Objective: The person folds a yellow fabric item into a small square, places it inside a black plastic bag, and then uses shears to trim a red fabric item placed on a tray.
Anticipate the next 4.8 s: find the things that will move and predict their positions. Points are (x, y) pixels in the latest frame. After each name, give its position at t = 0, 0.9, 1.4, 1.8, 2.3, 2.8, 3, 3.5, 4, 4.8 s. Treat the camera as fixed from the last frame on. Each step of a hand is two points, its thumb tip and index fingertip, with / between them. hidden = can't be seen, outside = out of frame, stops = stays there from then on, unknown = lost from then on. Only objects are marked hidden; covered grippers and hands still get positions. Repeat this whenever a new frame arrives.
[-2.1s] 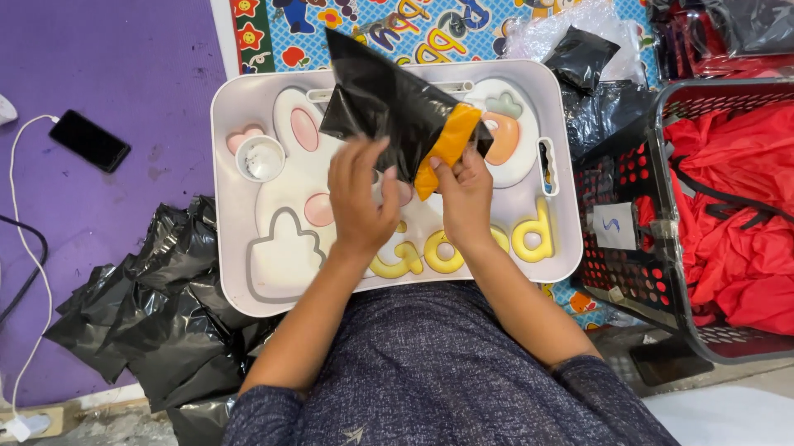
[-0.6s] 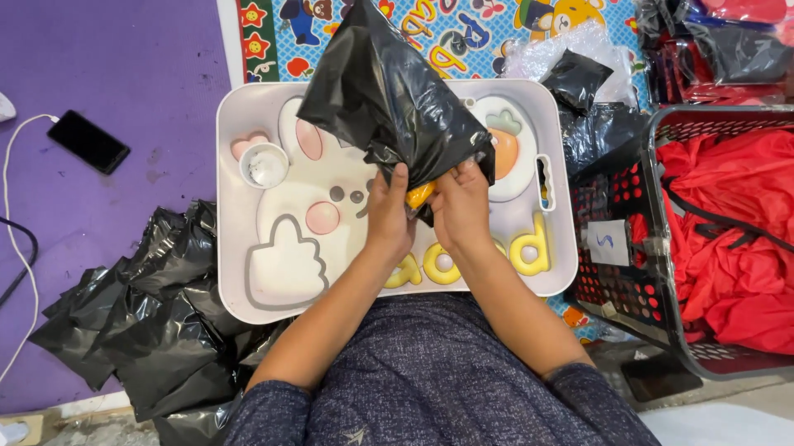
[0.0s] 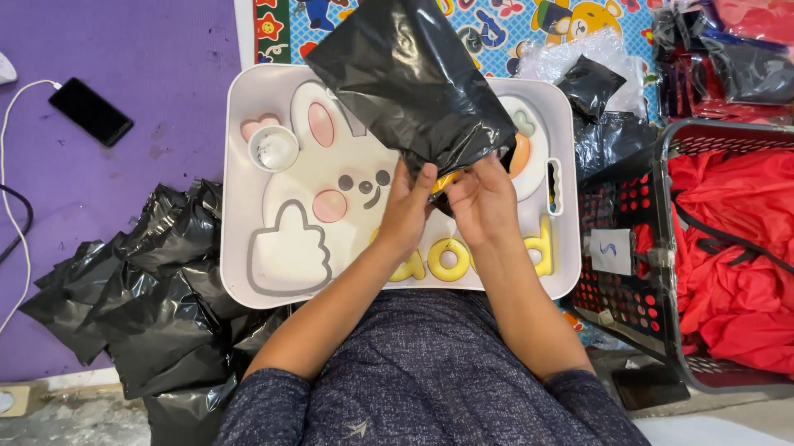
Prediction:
black plastic mailer bag: (412, 89) (437, 116) (454, 128) (448, 134) (441, 194) (418, 156) (410, 128) (432, 143) (416, 163) (412, 149)
left hand: (432, 163)/(432, 144) (437, 153)/(423, 136) (432, 167)/(393, 146) (477, 223)/(479, 153) (412, 205)/(410, 162) (375, 166)/(360, 128) (370, 147)/(350, 116) (378, 192)/(369, 161) (385, 201)/(374, 165) (427, 219)/(429, 174)
right hand: (465, 149)/(468, 135) (458, 166)/(442, 169) (452, 189)/(449, 198) (445, 211)/(459, 219) (465, 205)/(460, 199) (481, 198)/(488, 172) (550, 152)/(560, 145) (465, 182)/(478, 158) (454, 209)/(478, 170) (433, 222)/(433, 178)

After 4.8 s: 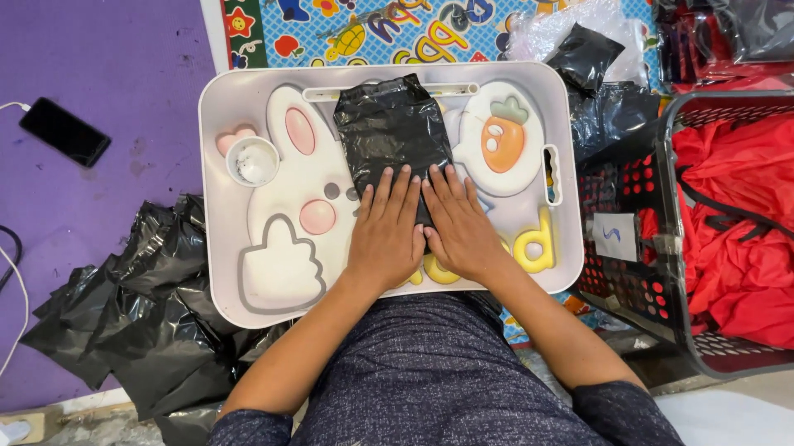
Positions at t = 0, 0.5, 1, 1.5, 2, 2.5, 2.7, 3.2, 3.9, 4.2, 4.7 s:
left hand: (418, 228)/(417, 181) (418, 226)/(415, 179) (415, 228)/(413, 182) (405, 236)/(404, 187) (405, 235)/(404, 188) (404, 236)/(404, 189) (403, 236)/(404, 189) (404, 235)/(405, 190) (402, 236)/(405, 191) (403, 236)/(404, 191) (407, 242)/(402, 186)
right hand: (425, 230)/(422, 184) (425, 228)/(419, 183) (422, 234)/(413, 187) (414, 242)/(404, 198) (414, 245)/(405, 200) (411, 252)/(407, 199) (411, 253)/(406, 200) (410, 252)/(404, 202) (423, 214)/(412, 170) (418, 257)/(402, 204) (417, 279)/(401, 210)

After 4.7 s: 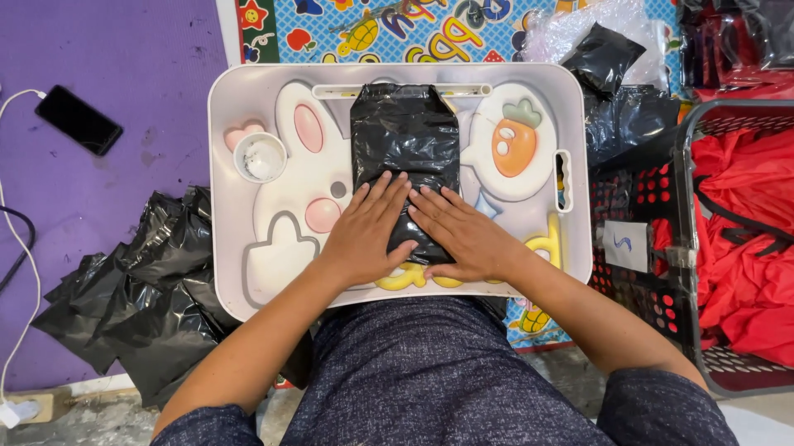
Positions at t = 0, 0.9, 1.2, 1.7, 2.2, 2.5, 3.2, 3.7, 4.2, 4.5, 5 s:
black plastic mailer bag: (406, 166) (409, 170) (411, 150) (415, 144) (412, 149) (419, 150) (419, 149) (420, 147) (407, 148) (409, 144) (408, 141)
left hand: (411, 242)/(408, 185) (373, 264)/(388, 193) (379, 202)/(376, 198) (374, 154)/(361, 147) (369, 158)/(364, 125) (421, 160)/(412, 115) (423, 161)/(411, 114) (420, 163)/(412, 115) (360, 105)/(358, 95) (390, 107)/(372, 101) (380, 109)/(379, 94)
right hand: (419, 280)/(406, 209) (441, 233)/(413, 207) (462, 222)/(443, 169) (450, 162)/(462, 145) (445, 158)/(462, 140) (456, 148)/(474, 135) (428, 156)/(430, 116) (426, 159)/(432, 116) stops

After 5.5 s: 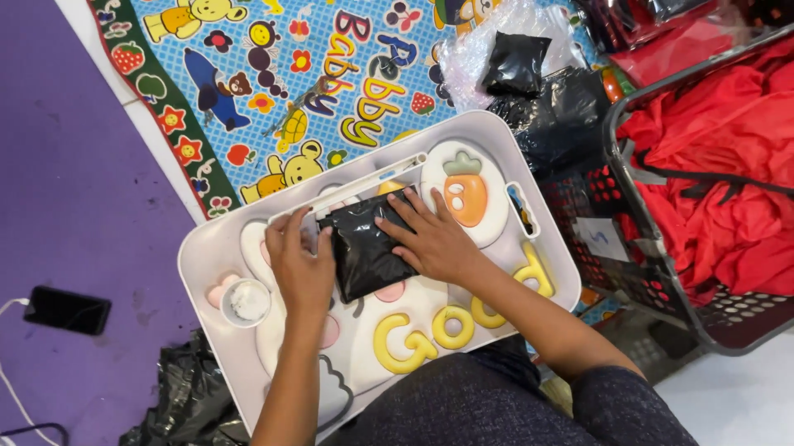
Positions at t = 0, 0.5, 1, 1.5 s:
black plastic mailer bag: (370, 243) (381, 238) (385, 236) (387, 242)
left hand: (333, 230)/(311, 206) (402, 245)/(376, 203) (404, 244)/(377, 203) (395, 243)/(377, 208)

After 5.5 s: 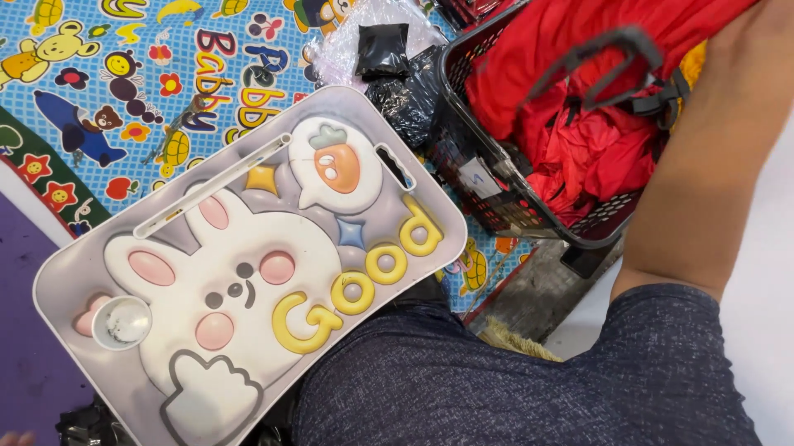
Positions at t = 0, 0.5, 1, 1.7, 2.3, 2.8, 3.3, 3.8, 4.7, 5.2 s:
red fabric cover with gray trim: hidden hidden (284, 181) (234, 229) (234, 224) (227, 227) (224, 236) (217, 242) (248, 221) (223, 237)

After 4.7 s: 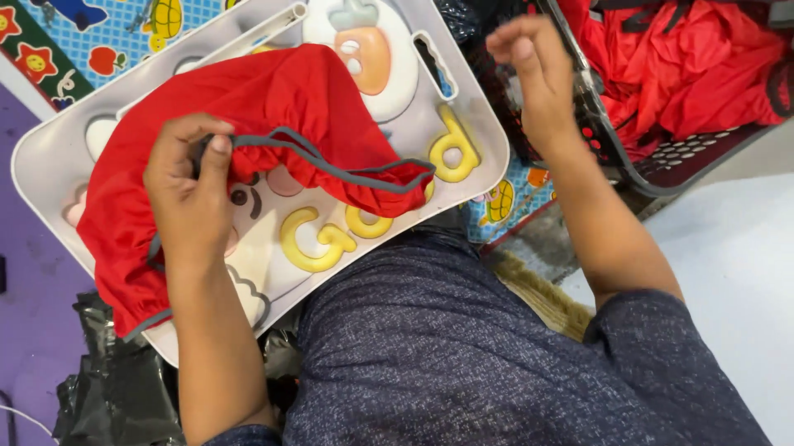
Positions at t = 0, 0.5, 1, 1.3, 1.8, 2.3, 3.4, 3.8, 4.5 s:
red fabric cover with gray trim: (242, 111) (210, 130) (196, 143) (171, 145) (206, 167) (203, 173) (192, 191) (197, 192) (221, 195)
pink-handled shears: hidden hidden hidden hidden (500, 19) (379, 189) (358, 175) (357, 168) (363, 164)
left hand: (219, 133)/(225, 130) (258, 153)/(236, 121) (253, 144)/(248, 131) (224, 137)/(223, 147) (233, 141)/(233, 140) (199, 124)/(202, 121) (221, 148)/(217, 145) (227, 149)/(226, 146) (224, 143)/(229, 131)
right hand: (521, 44)/(499, 39) (478, 171)/(486, 161) (490, 172)/(496, 161) (490, 165)/(487, 148) (492, 83)/(499, 70) (405, 255)/(403, 218) (393, 227)/(386, 204) (395, 218)/(386, 199) (402, 207)/(394, 188)

